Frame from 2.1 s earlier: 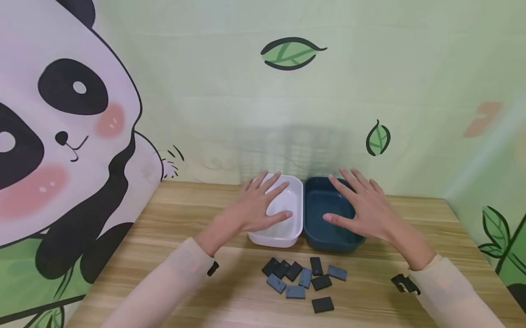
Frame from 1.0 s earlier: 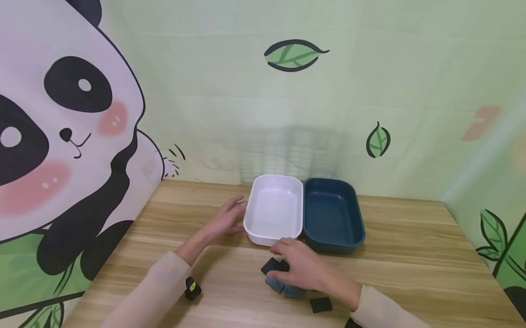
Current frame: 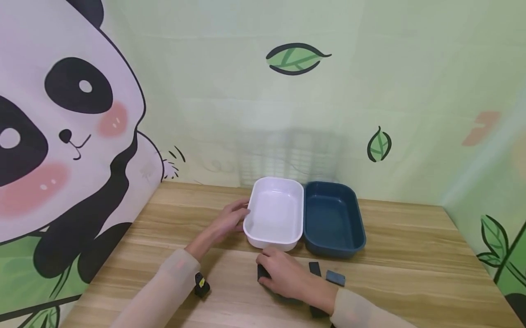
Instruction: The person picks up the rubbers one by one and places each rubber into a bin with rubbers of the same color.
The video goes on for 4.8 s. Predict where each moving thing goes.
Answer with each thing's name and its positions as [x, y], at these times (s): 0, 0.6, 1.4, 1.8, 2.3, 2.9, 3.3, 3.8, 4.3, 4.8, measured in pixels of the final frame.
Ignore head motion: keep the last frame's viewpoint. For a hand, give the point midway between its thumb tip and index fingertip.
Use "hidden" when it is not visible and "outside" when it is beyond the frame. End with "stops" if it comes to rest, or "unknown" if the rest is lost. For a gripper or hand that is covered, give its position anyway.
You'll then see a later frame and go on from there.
black rectangular rubber: [262, 272] [263, 271] [258, 246] [268, 211] [266, 202] [264, 206] stops
right hand: [256, 264] [259, 265] [255, 240] [264, 209] [263, 198] [261, 201] [260, 202] [260, 203] [260, 201] [269, 222]

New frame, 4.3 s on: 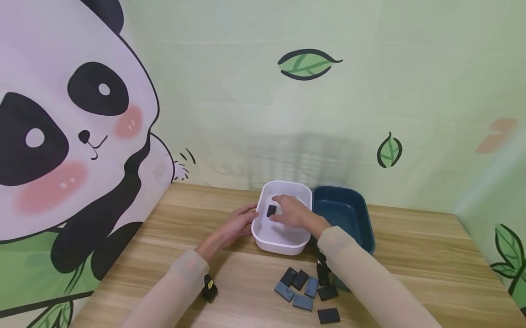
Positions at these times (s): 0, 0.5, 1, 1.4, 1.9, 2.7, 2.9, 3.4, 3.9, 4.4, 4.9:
black rectangular rubber: [288, 276] [288, 276] [288, 276] [289, 277] [286, 276] [282, 242] [284, 225] [283, 210] [282, 212] stops
right hand: [268, 204] [277, 225] [283, 264] [285, 269] [282, 270] [279, 237] [281, 221] [280, 206] [279, 207] [279, 210] [276, 206]

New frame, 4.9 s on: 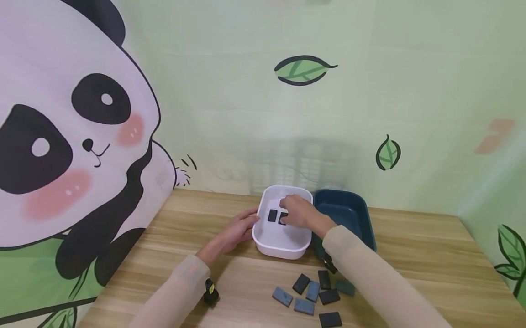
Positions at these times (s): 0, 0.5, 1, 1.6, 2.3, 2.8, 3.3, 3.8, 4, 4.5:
black rectangular rubber: [301, 283] [301, 283] [301, 283] [300, 283] [295, 261] [294, 220] stops
right hand: [276, 210] [279, 232] [295, 267] [295, 275] [290, 253] [289, 216] stops

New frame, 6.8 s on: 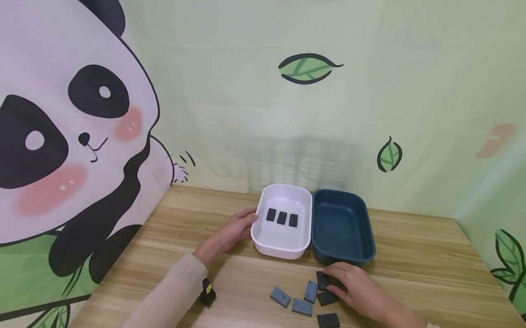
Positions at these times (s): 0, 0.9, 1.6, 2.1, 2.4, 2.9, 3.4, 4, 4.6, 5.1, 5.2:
black rectangular rubber: [322, 280] [322, 282] [321, 281] [322, 281] [307, 264] [279, 228] [269, 229] stops
right hand: [317, 271] [315, 273] [314, 274] [313, 273] [300, 256] [275, 224] [265, 224] [263, 228] [264, 226] [285, 234] [294, 245]

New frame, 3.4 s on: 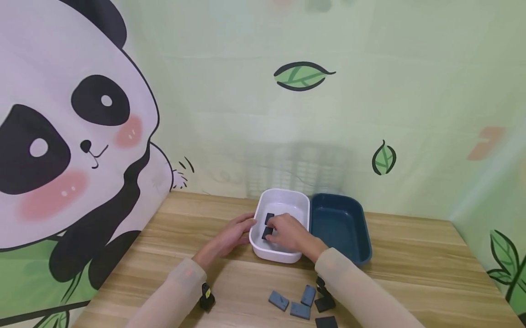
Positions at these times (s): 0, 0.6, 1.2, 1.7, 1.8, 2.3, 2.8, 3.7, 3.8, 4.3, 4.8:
black rectangular rubber: [325, 303] [325, 303] [325, 303] [325, 303] [325, 303] [325, 303] [325, 303] [319, 295] [317, 289] [290, 242] [280, 234]
right hand: [264, 228] [261, 232] [262, 230] [283, 237] [292, 248] [322, 292] [317, 296] [306, 286] [305, 279] [283, 237] [272, 228]

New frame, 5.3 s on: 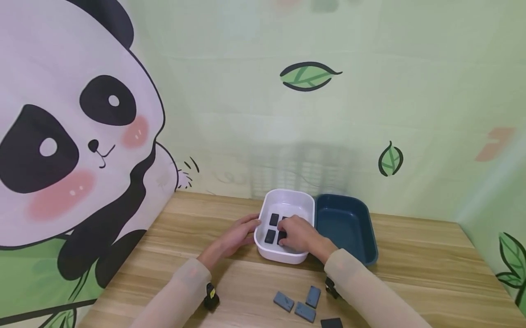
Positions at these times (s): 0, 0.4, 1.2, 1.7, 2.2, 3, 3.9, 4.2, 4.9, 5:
black rectangular rubber: [331, 323] [331, 323] [331, 323] [331, 323] [330, 317] [327, 307] [294, 234] [295, 237] stops
right hand: [275, 231] [275, 228] [315, 276] [333, 311] unknown

